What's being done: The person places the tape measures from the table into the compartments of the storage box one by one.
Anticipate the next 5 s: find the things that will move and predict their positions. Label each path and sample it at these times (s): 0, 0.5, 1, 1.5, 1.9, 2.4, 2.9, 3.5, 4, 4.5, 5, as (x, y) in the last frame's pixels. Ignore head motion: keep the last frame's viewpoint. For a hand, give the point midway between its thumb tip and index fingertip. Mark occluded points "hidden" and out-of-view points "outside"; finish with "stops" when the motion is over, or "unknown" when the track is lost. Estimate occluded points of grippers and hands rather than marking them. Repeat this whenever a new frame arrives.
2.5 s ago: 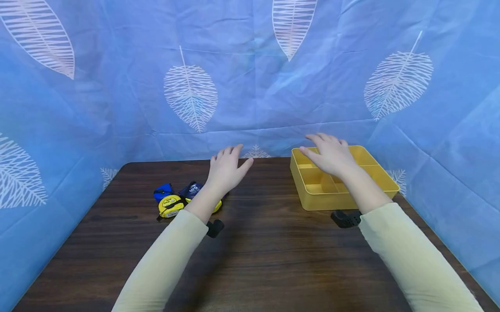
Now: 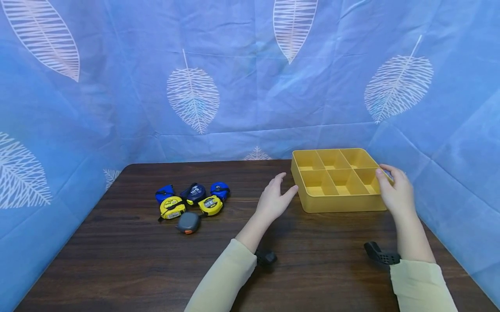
yellow six-compartment storage box: (342, 179) (342, 179) (342, 179) (342, 179) (342, 178) (342, 178) (342, 178) (341, 178) (338, 181) (334, 183) (330, 185)
right hand: (387, 166) (402, 169) (405, 176) (404, 180) (401, 181) (399, 181) (398, 180) (397, 182) (394, 183) (388, 186) (384, 188)

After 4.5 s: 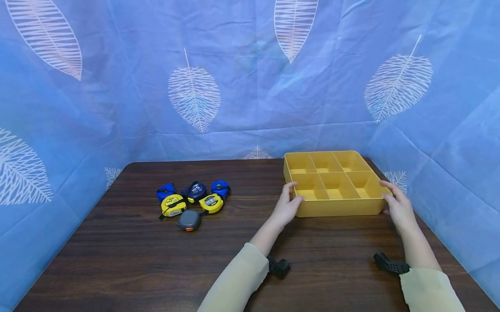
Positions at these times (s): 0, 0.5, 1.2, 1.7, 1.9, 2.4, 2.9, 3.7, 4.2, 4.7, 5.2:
yellow six-compartment storage box: (334, 181) (329, 184) (320, 188) (313, 190) (309, 191) (303, 194) (297, 198) (290, 202) stops
left hand: (307, 190) (301, 192) (290, 196) (281, 199) (277, 201) (270, 204) (262, 208) (255, 214) (252, 216) stops
right hand: (388, 185) (383, 187) (374, 192) (366, 195) (363, 197) (357, 200) (351, 204) (345, 209) (344, 212) stops

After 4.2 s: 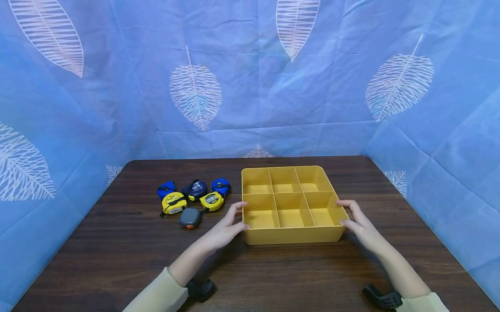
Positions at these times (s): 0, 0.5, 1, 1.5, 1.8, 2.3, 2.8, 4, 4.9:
left hand: (253, 214) (253, 215) (253, 215) (253, 214) (253, 214) (248, 211) (244, 213) (224, 212) (212, 213)

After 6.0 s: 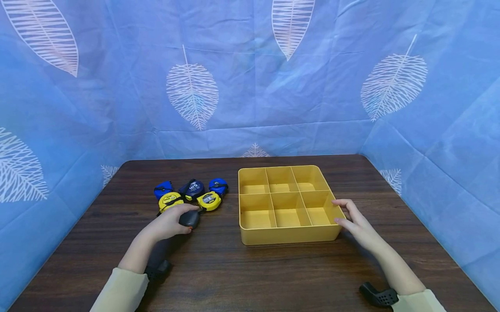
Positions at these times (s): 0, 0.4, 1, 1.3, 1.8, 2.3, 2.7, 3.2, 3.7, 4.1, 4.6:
gray tape measure with orange button: (189, 218) (189, 219) (189, 219) (189, 219) (190, 219) (190, 219) (191, 217) (194, 213) (198, 207) (205, 200) (214, 194)
left hand: (201, 218) (201, 220) (200, 220) (200, 220) (201, 221) (203, 220) (204, 219) (207, 214) (211, 208) (218, 201) (227, 195)

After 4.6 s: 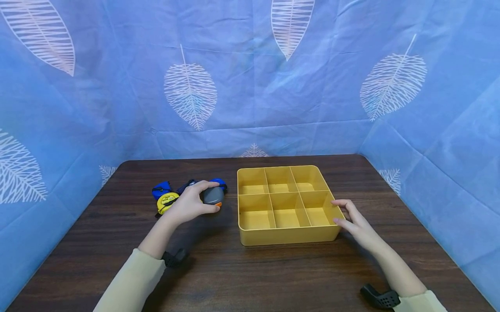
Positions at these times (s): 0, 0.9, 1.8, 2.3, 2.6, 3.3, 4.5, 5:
gray tape measure with orange button: (212, 196) (224, 186) (239, 177) (242, 176) (245, 177) (251, 179) (256, 183) (257, 185)
left hand: (225, 195) (238, 186) (252, 176) (255, 176) (258, 176) (262, 179) (267, 184) (266, 186)

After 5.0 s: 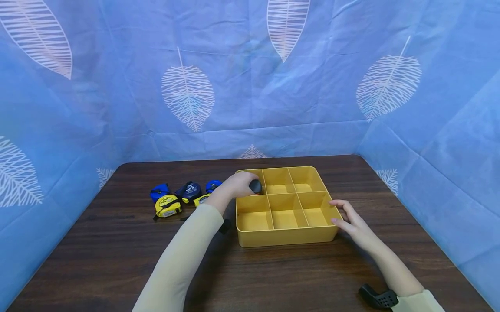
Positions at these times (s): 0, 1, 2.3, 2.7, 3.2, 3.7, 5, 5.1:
left hand: (264, 187) (267, 187) (266, 191) (268, 191) (269, 189) (270, 188) (271, 180) (271, 179)

